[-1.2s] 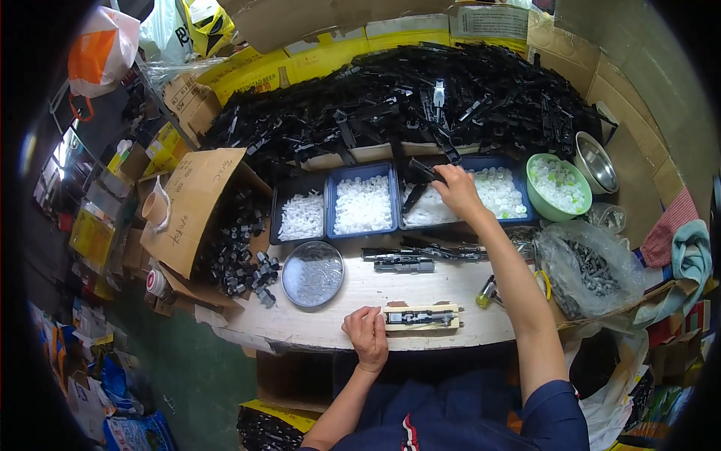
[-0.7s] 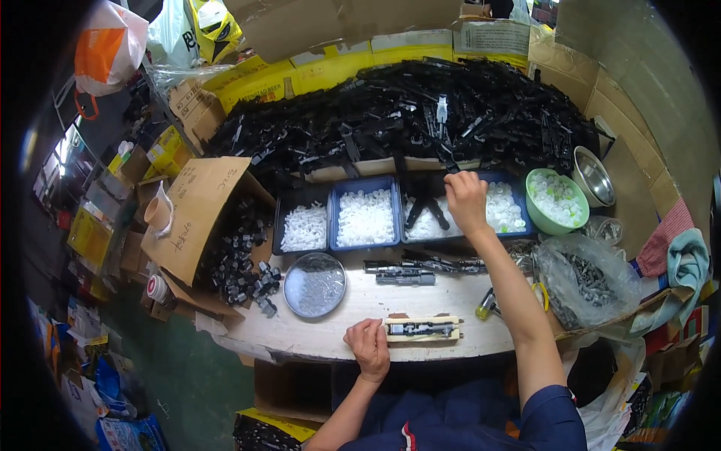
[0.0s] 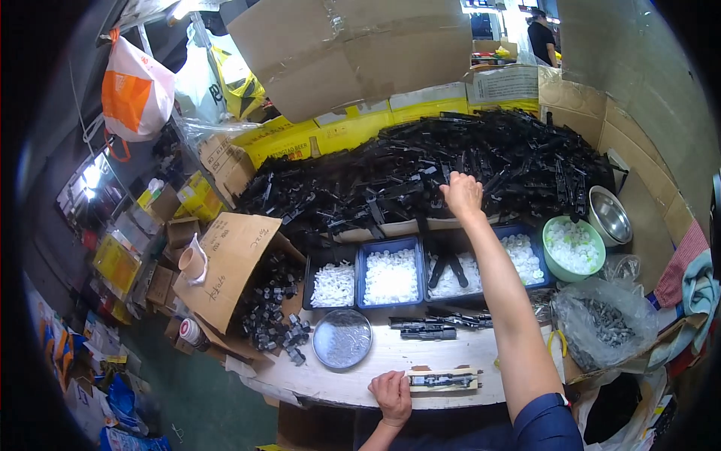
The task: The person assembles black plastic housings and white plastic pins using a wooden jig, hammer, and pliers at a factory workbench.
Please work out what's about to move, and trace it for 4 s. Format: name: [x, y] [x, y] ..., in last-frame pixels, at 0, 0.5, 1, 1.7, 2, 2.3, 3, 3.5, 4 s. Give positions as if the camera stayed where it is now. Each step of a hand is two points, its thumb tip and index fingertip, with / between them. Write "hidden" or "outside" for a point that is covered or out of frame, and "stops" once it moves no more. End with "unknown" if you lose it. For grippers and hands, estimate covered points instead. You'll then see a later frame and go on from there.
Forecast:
black plastic housing cover: [446, 176] [473, 265] [441, 378] [421, 375] [423, 375] [425, 374] [443, 374] stops
yellow-tipped hammer: [526, 363] [526, 363] [526, 363] [526, 363] [526, 363] [526, 363] [518, 362] [497, 383] [494, 378]
left hand: [405, 379]/[403, 373] [404, 371]/[400, 364] [424, 379]/[431, 369] [416, 382]/[412, 361] [418, 380]/[416, 366] [419, 381]/[417, 367] [420, 382]/[440, 371] [417, 382]/[442, 371] [415, 378]/[442, 366]
right hand: [443, 187]/[453, 181] [503, 274]/[491, 260] [448, 382]/[445, 366] [436, 379]/[435, 367] [436, 380]/[434, 367] [439, 378]/[437, 363] [516, 360]/[517, 351] [478, 381]/[481, 371] [474, 372]/[481, 370]

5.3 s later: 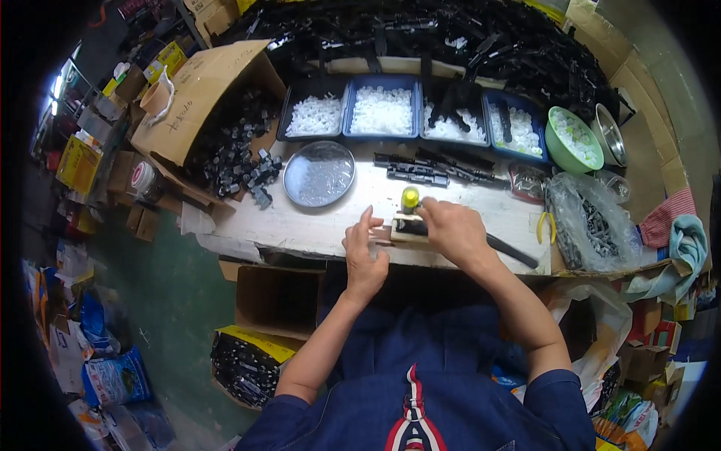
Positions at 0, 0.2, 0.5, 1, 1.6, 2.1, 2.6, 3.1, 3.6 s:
black plastic housing cover: [416, 228] [416, 228] [427, 228] [406, 198] [394, 221] [400, 248] [394, 255] [387, 270] [369, 334]
yellow-tipped hammer: [453, 228] [457, 234] [485, 234] [512, 236] stops
yellow-handled pliers: [546, 219] [546, 219] [546, 219] [546, 219] [549, 211] [462, 252] [437, 262] [430, 275] [417, 314]
left hand: [378, 249]/[370, 205] [382, 248]/[371, 201] [406, 244]/[398, 200] [397, 194]/[402, 180] [379, 206]/[400, 199] [401, 230]/[409, 216] [408, 252]/[407, 238] [400, 267]/[399, 249] [381, 309]/[394, 310]
right hand: [421, 213]/[429, 209] [425, 224]/[431, 217] [453, 214]/[461, 218] [526, 226]/[529, 222] [542, 219]/[550, 220] [462, 261]/[463, 255] [438, 274]/[444, 263] [430, 290]/[440, 279] [427, 325]/[439, 316]

